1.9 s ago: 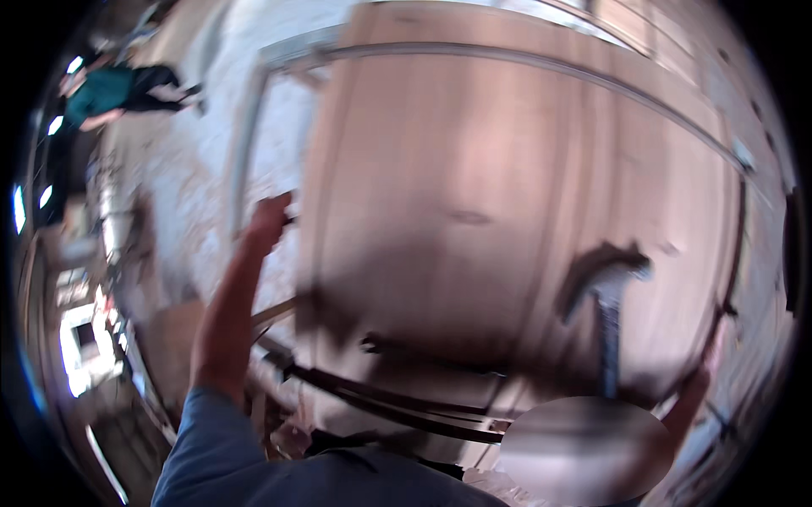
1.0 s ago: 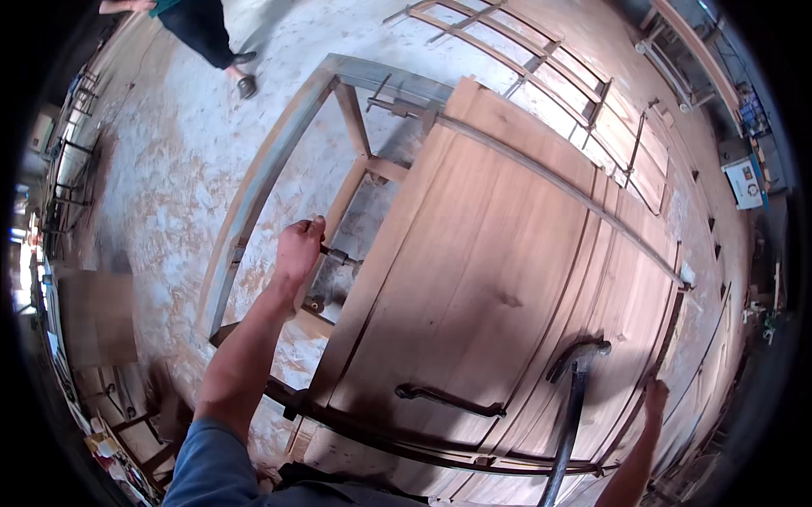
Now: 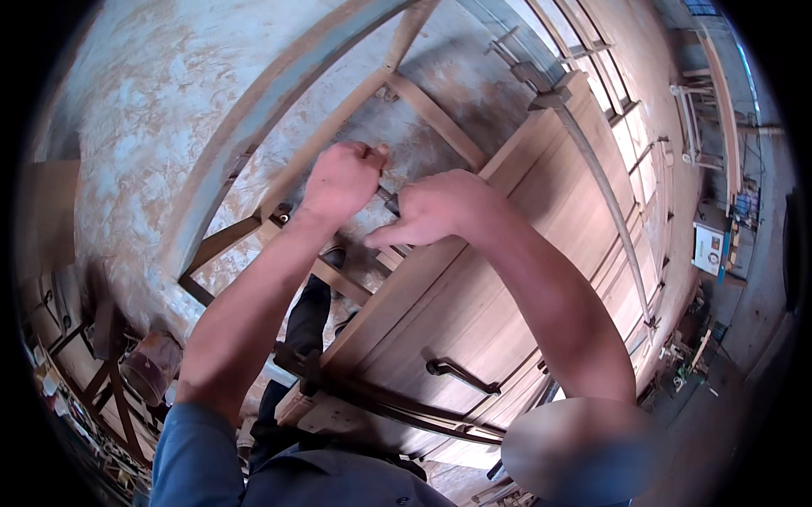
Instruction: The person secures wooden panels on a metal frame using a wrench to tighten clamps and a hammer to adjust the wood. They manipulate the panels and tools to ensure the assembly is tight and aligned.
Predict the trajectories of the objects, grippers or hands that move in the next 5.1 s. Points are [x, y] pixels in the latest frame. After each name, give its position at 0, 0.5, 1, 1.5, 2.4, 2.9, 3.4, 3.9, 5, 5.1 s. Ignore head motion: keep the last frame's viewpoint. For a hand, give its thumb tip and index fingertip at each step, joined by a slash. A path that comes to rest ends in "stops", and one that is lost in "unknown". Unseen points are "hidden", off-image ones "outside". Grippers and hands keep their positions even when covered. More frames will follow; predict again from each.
bar clamp with dark screw head: [392, 203] [380, 198] [378, 193] [377, 192] [372, 187] [367, 186] [346, 175] [331, 181] [351, 182] [349, 185]
left hand: [382, 148]/[371, 171] [379, 147]/[367, 172] [381, 146]/[371, 171] [382, 149]/[367, 173] [374, 128]/[361, 161] [370, 143]/[355, 170] [358, 153]/[364, 151] [368, 151]/[362, 172] [356, 167]/[359, 179] [352, 165]/[355, 176]
right hand: [375, 248]/[434, 234] [364, 225]/[416, 225] [361, 222]/[413, 221] [360, 216]/[408, 211] [368, 203]/[402, 205] [363, 211]/[397, 209] [347, 213]/[369, 199] [344, 214]/[361, 198] [364, 217]/[377, 202] [363, 218]/[378, 204]

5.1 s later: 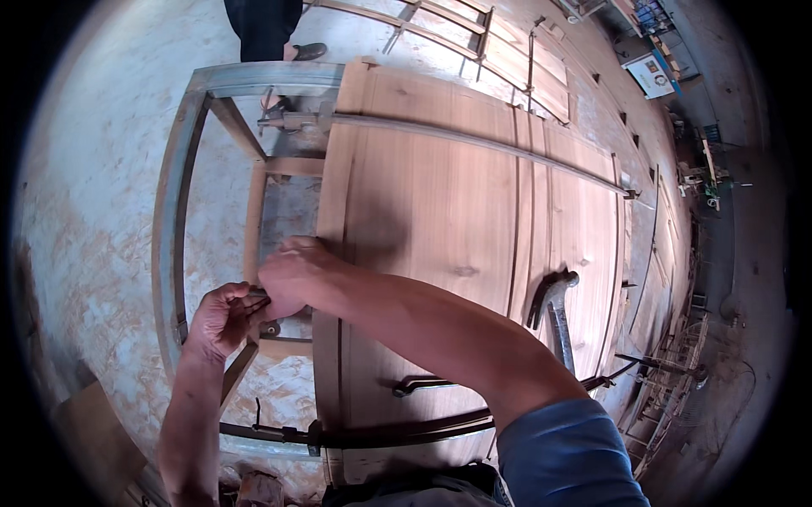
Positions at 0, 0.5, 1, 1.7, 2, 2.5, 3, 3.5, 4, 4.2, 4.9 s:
bar clamp with dark screw head: [258, 297] [253, 299] [256, 286] [265, 294] [263, 292] [272, 291] [279, 290] [278, 302] stops
left hand: [245, 285]/[253, 290] [255, 274]/[267, 279] [233, 262]/[249, 269] [237, 268]/[249, 285] [251, 267]/[257, 283] [266, 274]/[276, 257] [295, 303]/[306, 299] [343, 307]/[352, 300] [341, 311]/[353, 301] [342, 314]/[355, 301] [260, 317]/[265, 308]
right hand: [279, 314]/[289, 293] [274, 316]/[286, 295] [276, 316]/[280, 298] [285, 314]/[297, 291] [281, 313]/[297, 287] [290, 304]/[315, 284] [291, 302]/[312, 275] [380, 188]/[373, 184] [500, 229]/[494, 228] [509, 238]/[503, 237] [574, 321]/[566, 318]

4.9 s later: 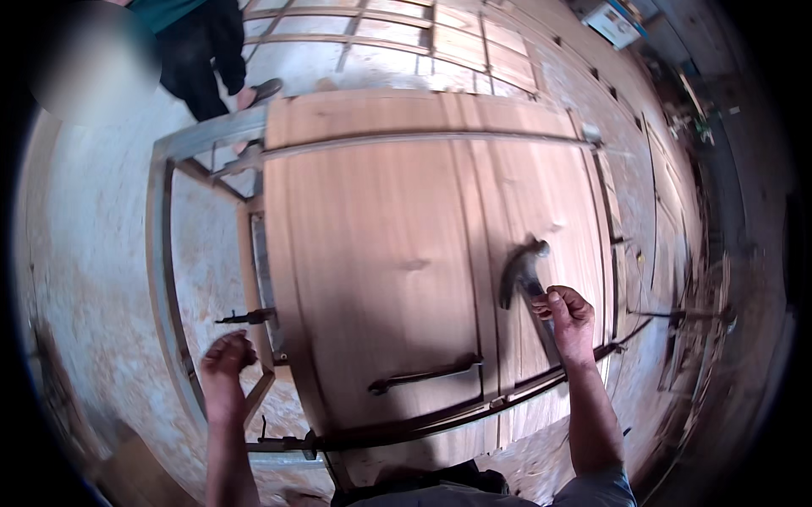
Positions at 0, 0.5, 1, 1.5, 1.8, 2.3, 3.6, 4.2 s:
claw hammer: [535, 304] [535, 304] [536, 305] [537, 257] [551, 276] stops
long dark double-rail bar clamp: [457, 417] [457, 417] [457, 417] [457, 417] [457, 417] [435, 413] [454, 392] [452, 404]
left hand: [241, 338]/[247, 331] [260, 246]/[251, 245] [304, 292]/[295, 264] [221, 422]/[212, 408] [246, 434]/[233, 420] [273, 436]/[271, 413] [264, 426]/[256, 425] [253, 428]/[259, 419]
right hand: [552, 293]/[544, 292] [569, 343]/[572, 335] [540, 344]/[550, 327] [567, 287]/[571, 272] [518, 399]/[522, 379] [477, 423]/[490, 396] [476, 367]/[490, 344] [456, 424]/[464, 408]

